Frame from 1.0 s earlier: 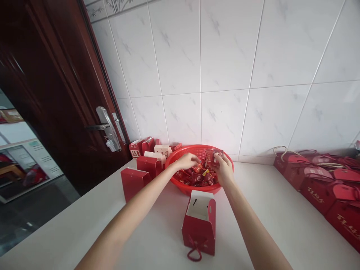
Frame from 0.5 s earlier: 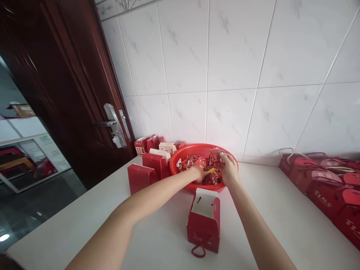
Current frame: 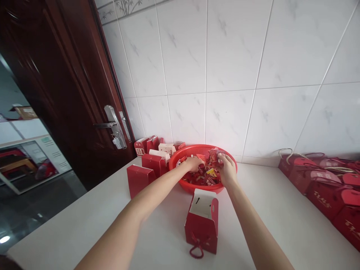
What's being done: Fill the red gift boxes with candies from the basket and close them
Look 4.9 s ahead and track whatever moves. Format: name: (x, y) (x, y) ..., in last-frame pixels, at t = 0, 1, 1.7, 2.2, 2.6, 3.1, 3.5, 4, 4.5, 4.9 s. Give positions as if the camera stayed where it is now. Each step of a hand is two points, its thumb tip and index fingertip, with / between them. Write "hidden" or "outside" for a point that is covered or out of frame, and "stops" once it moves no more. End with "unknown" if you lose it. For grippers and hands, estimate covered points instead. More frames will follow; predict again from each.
left hand: (196, 171)/(201, 169) (209, 186)/(207, 184) (188, 165)/(193, 167) (203, 180)/(208, 177) (204, 181)/(210, 178) (203, 165)/(207, 162) (204, 163)/(206, 153) (207, 156)/(207, 152) (196, 187)/(198, 183) (193, 188)/(203, 188)

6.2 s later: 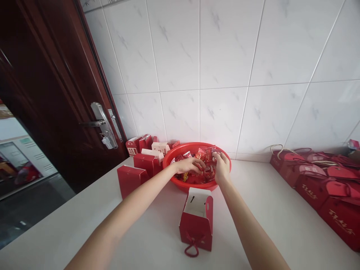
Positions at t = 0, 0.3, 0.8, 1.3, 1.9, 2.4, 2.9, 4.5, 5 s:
left hand: (201, 175)/(204, 170) (199, 163)/(201, 157) (195, 165)/(201, 158) (197, 163)/(200, 153) (201, 160)/(199, 154) (201, 157)/(199, 155) (201, 156)/(200, 154) (191, 160)/(192, 161) (195, 167)/(198, 169)
right hand: (213, 153)/(216, 157) (213, 152)/(215, 157) (212, 152)/(214, 157) (211, 153)/(214, 157) (208, 153)/(211, 156) (207, 153)/(209, 154) (206, 152)/(210, 156) (211, 152)/(212, 154) (211, 152)/(214, 156)

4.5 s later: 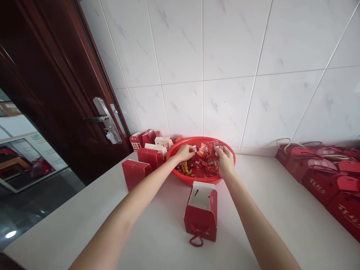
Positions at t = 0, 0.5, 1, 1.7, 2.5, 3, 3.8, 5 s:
red and white wrapped candy: hidden hidden hidden (200, 159) (198, 159) (195, 161) (189, 182) hidden
left hand: (194, 154)/(195, 155) (198, 162)/(201, 163) (201, 152)/(199, 157) (200, 150)/(200, 149) (198, 152)/(202, 145) (198, 149)/(200, 154) (199, 174)/(204, 176) (197, 198)/(196, 198)
right hand: (215, 146)/(216, 149) (214, 147)/(218, 150) (215, 146)/(217, 150) (212, 146)/(214, 149) (211, 140)/(211, 143) (212, 142)/(212, 145) (214, 148)/(217, 153) (208, 156)/(212, 160)

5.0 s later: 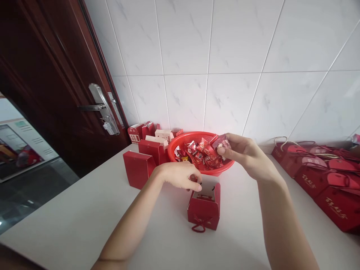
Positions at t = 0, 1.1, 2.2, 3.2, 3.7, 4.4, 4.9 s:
bunch of red wrapped candies: (218, 149) (214, 184) (206, 199) (203, 196) (202, 196) hidden hidden
left hand: (199, 189)/(198, 190) (197, 201)/(194, 190) (192, 206)/(202, 190) (191, 203)/(200, 188) (191, 202)/(200, 187) (205, 195)/(204, 181) (197, 198)/(204, 181)
right hand: (217, 148)/(220, 153) (217, 186)/(218, 189) (211, 195)/(208, 207) (209, 195)/(204, 200) (211, 196)/(204, 199) (220, 198)/(233, 212) (217, 196)/(226, 206)

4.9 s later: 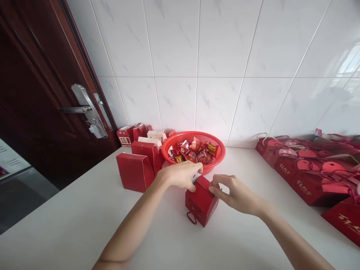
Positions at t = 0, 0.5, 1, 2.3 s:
red gift box with cord handle: (202, 201) (202, 202) (203, 203) (209, 205)
left hand: (192, 192)/(199, 176) (200, 197)/(196, 191) (202, 192)/(199, 190) (207, 189)/(206, 189)
right hand: (211, 186)/(219, 195) (212, 193)/(208, 192) (211, 193)/(206, 192) (215, 200)/(214, 195)

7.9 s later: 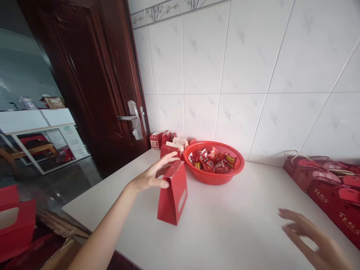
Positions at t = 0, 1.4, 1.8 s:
red gift box with window: (173, 193) (212, 192) (213, 190)
left hand: (170, 183)/(177, 153) (210, 176)/(213, 175) (210, 175)/(215, 173)
right hand: (282, 228)/(278, 216) (219, 176)/(218, 178) (220, 176)/(219, 176)

